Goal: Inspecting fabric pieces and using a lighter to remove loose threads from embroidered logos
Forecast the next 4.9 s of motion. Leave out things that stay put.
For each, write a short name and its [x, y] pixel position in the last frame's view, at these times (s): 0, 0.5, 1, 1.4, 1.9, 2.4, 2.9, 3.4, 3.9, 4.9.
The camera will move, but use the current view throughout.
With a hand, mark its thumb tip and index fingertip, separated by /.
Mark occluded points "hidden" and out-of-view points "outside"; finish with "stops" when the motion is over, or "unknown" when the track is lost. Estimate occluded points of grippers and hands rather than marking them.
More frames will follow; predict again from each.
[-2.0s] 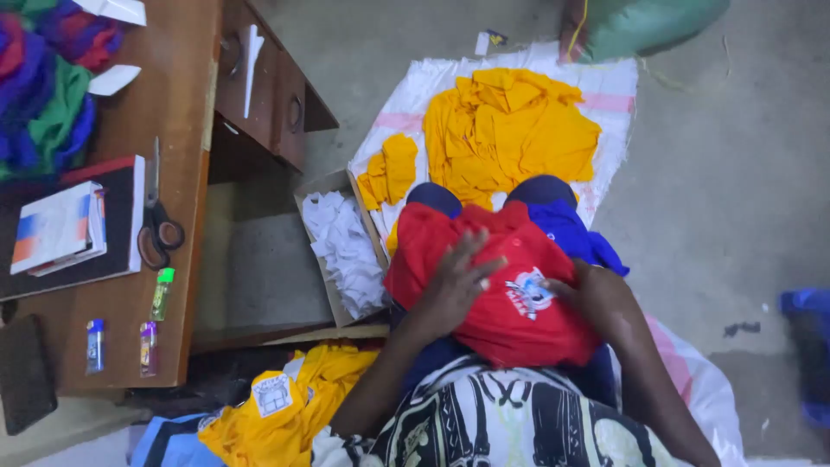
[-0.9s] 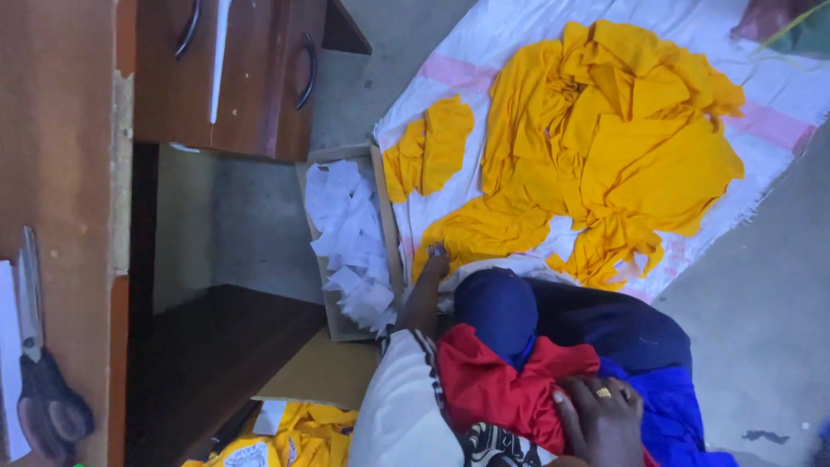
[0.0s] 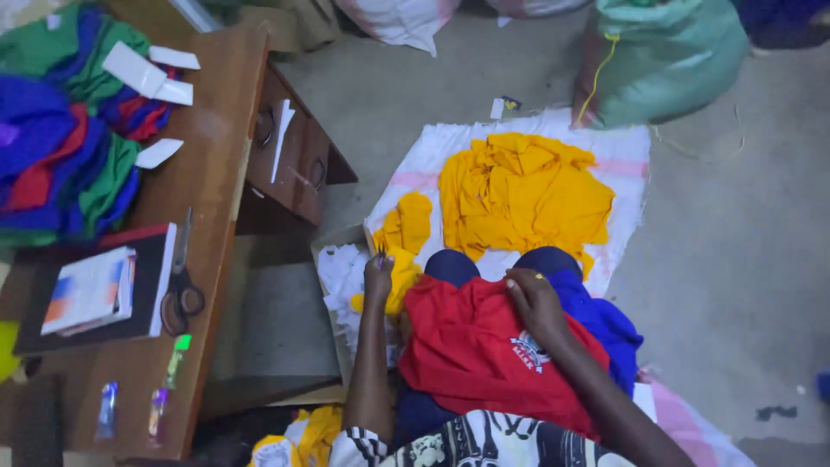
yellow polo shirt with embroidered crest: [396, 279] [519, 258] [522, 289] [500, 278] [491, 290] [503, 289] [501, 275] [497, 279] stops
red polo shirt with embroidered crest: [490, 348] [412, 299] stops
small purple thread snips: [381, 252] [566, 394] [486, 329] [436, 289] [412, 276] [434, 284] [455, 292] [477, 300] [494, 307] [495, 309]
left hand: [389, 256]/[389, 256] [553, 402]/[589, 390] [478, 282]/[488, 274] [455, 277]/[465, 280] [422, 265]/[432, 266] [457, 280]/[464, 248] [470, 313]/[480, 287] [472, 310]/[468, 276] [491, 321]/[493, 291] [494, 320]/[495, 296]
right hand: [509, 283]/[503, 278] [578, 257]/[519, 259] [570, 240]/[555, 242] [606, 250]/[610, 223] [534, 327]/[511, 290] [536, 292]/[529, 253] [542, 277]/[543, 256] [535, 281]/[524, 260] [540, 284]/[525, 272] [536, 291]/[525, 280]

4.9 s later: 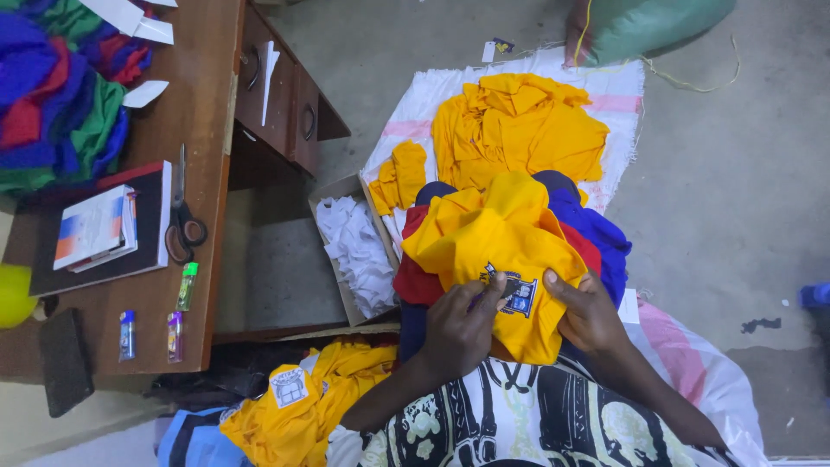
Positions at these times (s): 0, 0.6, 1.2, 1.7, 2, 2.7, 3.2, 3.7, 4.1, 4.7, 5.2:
small purple thread snips: [503, 291] [502, 295] [507, 298] [505, 298] [505, 299] [505, 292] [519, 299] [513, 297] stops
left hand: [502, 303]/[504, 277] [502, 301]/[504, 279] [506, 309]/[506, 279] [499, 310]/[508, 281] [503, 308]/[508, 281] [507, 305]/[512, 282] [516, 309]/[522, 286] [516, 311]/[519, 284] stops
right hand: [547, 274]/[535, 263] [549, 276]/[536, 263] [553, 280]/[537, 263] [552, 283]/[535, 267] [551, 282]/[537, 266] [554, 266]/[547, 255] [545, 264]/[543, 255] [549, 268]/[542, 259] [558, 265]/[544, 249] stops

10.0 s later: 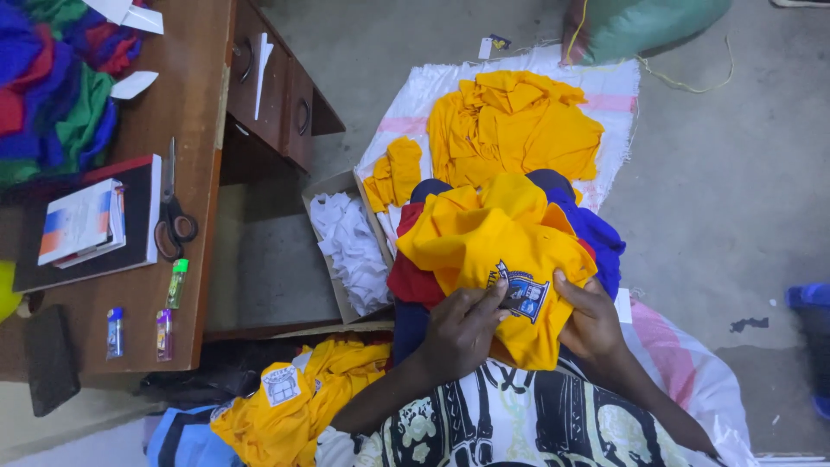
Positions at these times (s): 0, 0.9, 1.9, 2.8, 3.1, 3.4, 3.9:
small purple thread snips: [504, 297] [506, 298] [502, 294] [487, 293] hidden hidden hidden
right hand: [557, 276]/[538, 256] [555, 278]/[538, 250] [551, 274]/[542, 249] [550, 280]/[543, 254] [545, 281]/[540, 256] stops

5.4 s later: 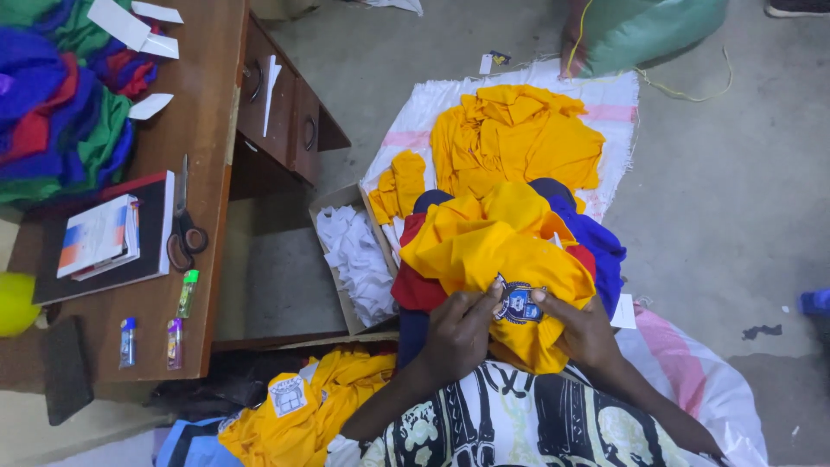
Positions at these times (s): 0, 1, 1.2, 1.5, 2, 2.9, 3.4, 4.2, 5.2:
small purple thread snips: hidden hidden hidden hidden [504, 314] [505, 312] [496, 314] [480, 315] [479, 313]
left hand: [492, 308]/[497, 281] [508, 346]/[536, 333] [436, 287]/[427, 253] [502, 320]/[507, 286] [503, 332]/[511, 298] [501, 327]/[514, 307] [502, 325]/[513, 299] [479, 323]/[496, 299] [480, 321]/[499, 296]
right hand: [539, 298]/[533, 273] [557, 275]/[530, 265] [566, 272]/[545, 256] [577, 267]/[555, 257] [585, 265]/[560, 253] [582, 261]/[549, 258] [543, 293]/[535, 260] [551, 281]/[531, 266] [552, 281]/[536, 267]

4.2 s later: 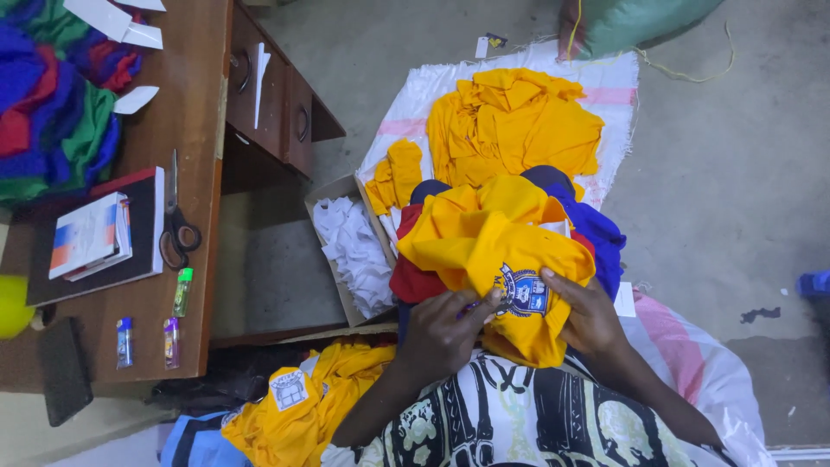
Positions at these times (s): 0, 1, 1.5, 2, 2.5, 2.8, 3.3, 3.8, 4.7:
left hand: [476, 316]/[493, 291] [477, 313]/[496, 288] [480, 319]/[498, 289] [491, 316]/[497, 291] [490, 316]/[496, 289] [491, 316]/[498, 291] [491, 313]/[501, 290] [497, 314]/[507, 292] [481, 318]/[495, 294]
right hand: [549, 272]/[529, 257] [550, 272]/[534, 258] [552, 274]/[537, 260] [551, 281]/[538, 265] [552, 283]/[539, 264] [552, 283]/[539, 264] [551, 284]/[543, 256] [552, 283]/[543, 256] [546, 293]/[533, 279]

